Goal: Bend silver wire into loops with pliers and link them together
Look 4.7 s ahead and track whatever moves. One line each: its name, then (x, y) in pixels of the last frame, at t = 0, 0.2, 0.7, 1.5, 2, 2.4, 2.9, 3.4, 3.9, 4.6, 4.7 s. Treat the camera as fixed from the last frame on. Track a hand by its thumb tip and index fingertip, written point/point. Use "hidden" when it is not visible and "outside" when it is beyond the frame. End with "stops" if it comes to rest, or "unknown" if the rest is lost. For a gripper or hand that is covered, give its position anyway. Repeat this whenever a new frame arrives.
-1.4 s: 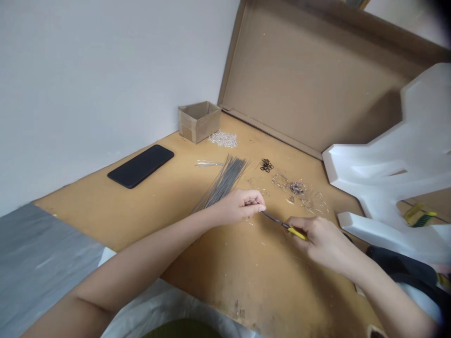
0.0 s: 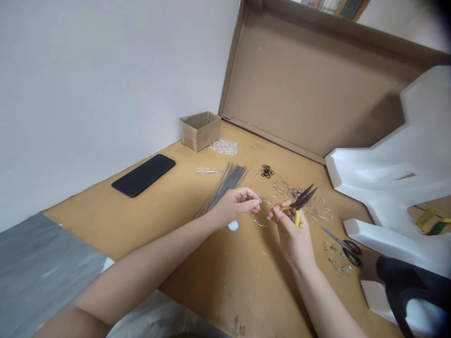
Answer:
yellow-handled pliers: (297, 206) (294, 207) (297, 206) (294, 215) (292, 214) (291, 214) (292, 215) (289, 222) (285, 211) stops
looped silver wire piece: (262, 213) (260, 220) (259, 223) (262, 231) (264, 223) (262, 225) (264, 223) (257, 209) (263, 226) (266, 228) (266, 229)
left hand: (261, 204)/(258, 203) (261, 208)/(258, 208) (259, 198)/(259, 207) (265, 220)/(263, 220) (265, 220)/(260, 222) (265, 221)/(262, 225) (265, 217)/(264, 225) (258, 202)/(257, 209) (265, 220)/(263, 227) (269, 223)/(269, 233) (269, 224)/(268, 233)
right hand: (277, 210)/(283, 206) (275, 212)/(279, 207) (279, 212)/(281, 208) (275, 218)/(277, 216) (275, 218)/(275, 215) (275, 219)/(276, 216) (275, 219)/(275, 215) (285, 226)/(282, 222) (273, 217)/(273, 217) (273, 221)/(272, 219) (272, 222)/(272, 219)

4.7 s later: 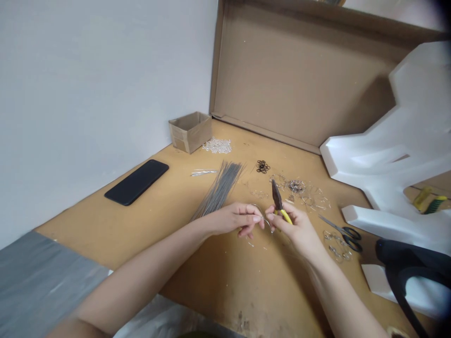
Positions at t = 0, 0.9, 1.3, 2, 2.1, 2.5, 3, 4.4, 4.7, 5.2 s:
yellow-handled pliers: (280, 207) (276, 210) (278, 206) (278, 206) (278, 206) (281, 206) (275, 212) stops
looped silver wire piece: (261, 224) (260, 223) (259, 215) (257, 227) (257, 226) (255, 218) (248, 203) (250, 202) stops
left hand: (263, 219)/(263, 228) (263, 216)/(262, 223) (259, 205)/(259, 211) (261, 212)/(260, 218) (261, 212)/(261, 217) (256, 203)/(256, 208) (250, 196)/(249, 202) (255, 202)/(250, 203) (254, 201)/(250, 203) (251, 201)/(249, 207)
right hand: (266, 217)/(266, 214) (267, 216)/(265, 215) (267, 211)/(268, 213) (268, 210)/(268, 215) (268, 210)/(269, 216) (273, 211)/(273, 207) (276, 216)/(279, 212) (284, 217)/(282, 215) (283, 216)/(281, 214) (280, 219)/(280, 214)

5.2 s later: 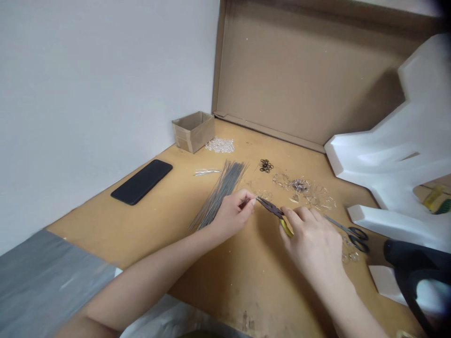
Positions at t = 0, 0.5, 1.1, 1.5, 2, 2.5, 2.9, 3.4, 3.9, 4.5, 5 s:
yellow-handled pliers: (279, 214) (275, 215) (272, 214) (284, 213) (289, 202) (287, 202) (292, 199) (286, 200) (281, 205) (278, 204) (271, 209)
looped silver wire piece: (254, 199) (252, 199) (252, 199) (251, 201) (270, 219) (265, 225) (265, 212) (264, 208) (258, 215) (260, 214) (255, 204)
left hand: (255, 201)/(253, 206) (252, 201)/(251, 207) (253, 200)/(251, 205) (254, 193)/(250, 198) (264, 203)/(265, 213) (269, 217)/(265, 223) (262, 201)/(261, 206) (256, 192)/(258, 195) (260, 201)/(259, 206) (259, 200)/(263, 209) (250, 187)/(254, 196)
right hand: (285, 219)/(284, 213) (281, 221)/(281, 215) (281, 219)/(279, 216) (287, 218)/(282, 210) (278, 208)/(278, 210) (277, 214)/(277, 210) (281, 208)/(280, 205) (276, 207)/(276, 209) (272, 213)/(273, 214) (272, 209)/(270, 212) (272, 214)/(273, 206)

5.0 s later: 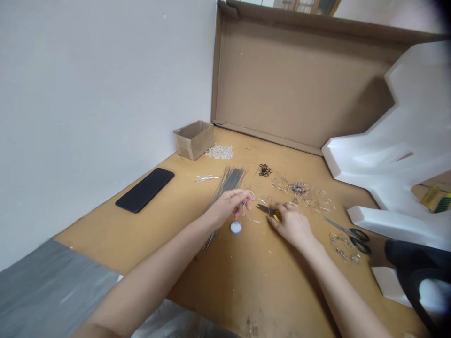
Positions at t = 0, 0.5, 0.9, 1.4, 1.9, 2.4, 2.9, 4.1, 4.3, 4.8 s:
looped silver wire piece: (254, 207) (236, 186) (230, 189) (219, 177) (197, 165) (197, 165) (225, 192) (258, 253) (257, 259) (257, 259)
short straight silver wire: hidden hidden hidden hidden hidden hidden hidden (260, 198) (258, 199) (255, 216)
left hand: (249, 192)/(253, 200) (231, 175)/(236, 181) (223, 179)/(228, 184) (203, 166)/(210, 170) (178, 161)/(186, 163) (178, 160)/(186, 162) (215, 175)/(218, 184) (265, 238)/(260, 248) (264, 235)/(261, 238) (250, 222)/(247, 223)
right hand: (272, 217)/(273, 210) (270, 219)/(270, 213) (266, 216)/(268, 214) (272, 209)/(269, 210) (209, 182)/(209, 175) (210, 175)/(210, 170) unknown

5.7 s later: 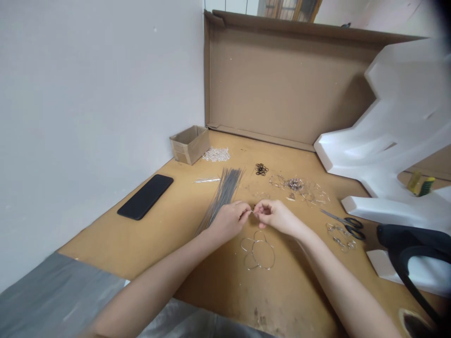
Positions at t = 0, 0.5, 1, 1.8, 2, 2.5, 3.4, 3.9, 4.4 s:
right hand: (258, 217)/(256, 217) (259, 220)/(256, 216) (253, 213)/(256, 212) (254, 214)/(255, 213) (252, 211)/(254, 214) (251, 211)/(253, 213) (254, 216)/(253, 216) stops

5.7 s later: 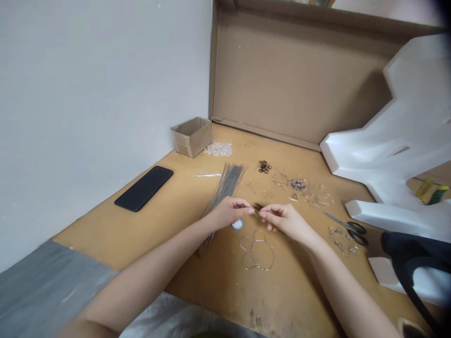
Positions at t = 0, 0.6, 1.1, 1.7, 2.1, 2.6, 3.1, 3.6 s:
yellow-handled pliers: (260, 207) (260, 207) (271, 210) (266, 211) stops
short straight silver wire: (256, 213) (255, 217) (253, 215) (243, 206) stops
left hand: (255, 211)/(251, 214) (256, 210)/(251, 213) (255, 209)/(250, 211) (245, 199)/(238, 200) (245, 200)/(236, 201) (245, 202)/(236, 203) (245, 204)/(236, 205) (246, 202)/(240, 204)
right hand: (260, 214)/(261, 219) (262, 222)/(259, 222) (278, 222)/(276, 210) (273, 209)/(270, 204) (273, 209)/(269, 205) stops

